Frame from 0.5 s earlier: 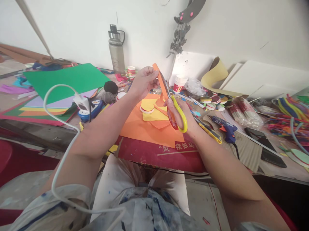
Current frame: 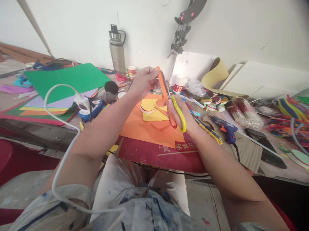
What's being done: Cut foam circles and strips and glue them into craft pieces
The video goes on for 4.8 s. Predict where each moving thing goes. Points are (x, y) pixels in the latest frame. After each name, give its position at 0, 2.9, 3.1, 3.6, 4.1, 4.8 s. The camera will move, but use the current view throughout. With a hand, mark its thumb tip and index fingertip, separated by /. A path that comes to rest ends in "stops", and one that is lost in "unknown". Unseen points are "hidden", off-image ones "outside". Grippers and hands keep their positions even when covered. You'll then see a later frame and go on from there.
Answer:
scissors with red and yellow handles: (173, 108) (173, 109) (173, 109) (175, 107) (161, 120) (152, 130)
orange foam strip: (162, 85) (166, 94) (165, 94) (160, 98) (140, 80) (151, 85)
left hand: (161, 66)/(154, 74) (164, 71)/(157, 77) (164, 70)/(156, 77) (154, 69)/(147, 74) (124, 55)/(120, 58) (136, 56)/(134, 57)
right hand: (167, 98)/(166, 109) (166, 97)/(168, 110) (165, 98)/(169, 110) (164, 96)/(167, 105) (153, 122)/(156, 118) (165, 106)/(165, 102)

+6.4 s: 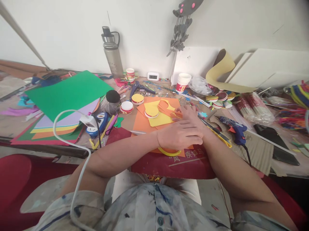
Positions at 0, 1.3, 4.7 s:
orange foam strip: (174, 113) hidden (117, 107)
left hand: (197, 141)/(195, 144) (196, 143)/(195, 147) (195, 147)/(198, 150)

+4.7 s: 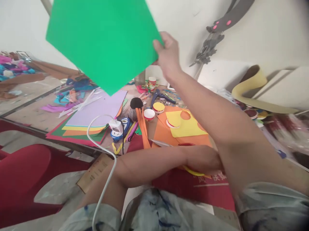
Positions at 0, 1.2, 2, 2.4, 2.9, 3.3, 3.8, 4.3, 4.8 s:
green foam sheet: hidden (228, 55) (215, 90) (224, 87) (211, 92) (220, 94) (214, 94) (206, 93) (211, 95)
left hand: (225, 168)/(228, 171) (191, 95)/(192, 91) (190, 97)/(188, 88) (187, 93)/(185, 89) (170, 80)/(170, 81) (194, 84)/(181, 84) (188, 83)/(176, 88) (187, 84)/(176, 90) (197, 96)/(189, 100)

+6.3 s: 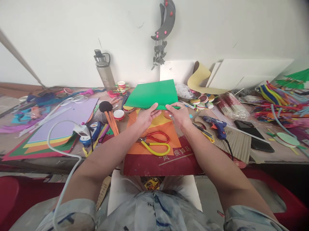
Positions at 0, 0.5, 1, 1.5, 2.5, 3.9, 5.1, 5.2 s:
green foam sheet: (153, 95) (152, 95) (151, 90) (154, 93) (150, 85) (150, 79) (149, 64) (148, 64)

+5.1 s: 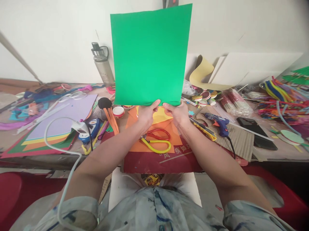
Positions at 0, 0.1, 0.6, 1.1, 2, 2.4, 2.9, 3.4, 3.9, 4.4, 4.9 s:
green foam sheet: (150, 58) (149, 58) (134, 51) (158, 70) (163, 70) (168, 75) (171, 75) (172, 73) (172, 67) (174, 67) (166, 81)
left hand: (162, 99)/(154, 102) (162, 99)/(154, 101) (152, 90)/(144, 94) (165, 95)/(158, 99) (163, 96)/(158, 102) (157, 92)/(144, 81) (152, 88)/(145, 91) (151, 93)/(141, 94) (152, 95)/(146, 96) (156, 91)/(150, 97) (161, 96)/(155, 101)
right hand: (161, 103)/(170, 103) (161, 103)/(169, 103) (170, 96)/(173, 95) (169, 94)/(174, 99) (162, 101)/(167, 104) (170, 95)/(175, 99) (173, 95)/(177, 99) (172, 96)/(177, 101) (173, 95)/(179, 100) (172, 94)/(177, 101) (168, 97)/(172, 102)

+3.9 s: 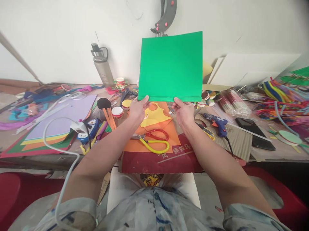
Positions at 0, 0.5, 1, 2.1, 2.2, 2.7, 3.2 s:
green foam sheet: (170, 68) (172, 68) (164, 81) (171, 92) (174, 92) (178, 92) (173, 93)
left hand: (151, 95)/(145, 96) (154, 91)/(148, 98) (159, 96)/(154, 102) (158, 94)/(154, 103) (155, 91)/(152, 101) (151, 89)/(150, 99) (157, 93)/(153, 103)
right hand: (172, 96)/(177, 101) (171, 95)/(176, 101) (166, 98)/(170, 103) (163, 99)/(165, 105) (166, 98)/(168, 104) (166, 98)/(169, 105) (164, 100)/(166, 106)

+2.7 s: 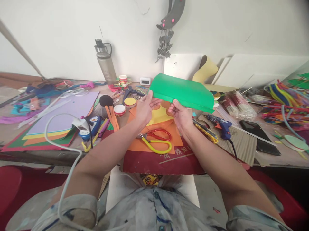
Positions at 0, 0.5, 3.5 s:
green foam sheet: (182, 92) (177, 92) (154, 92)
left hand: (155, 87)/(154, 98) (161, 92)/(156, 101) unknown
right hand: (170, 97)/(172, 104) (167, 99)/(169, 105) (156, 111)/(168, 119)

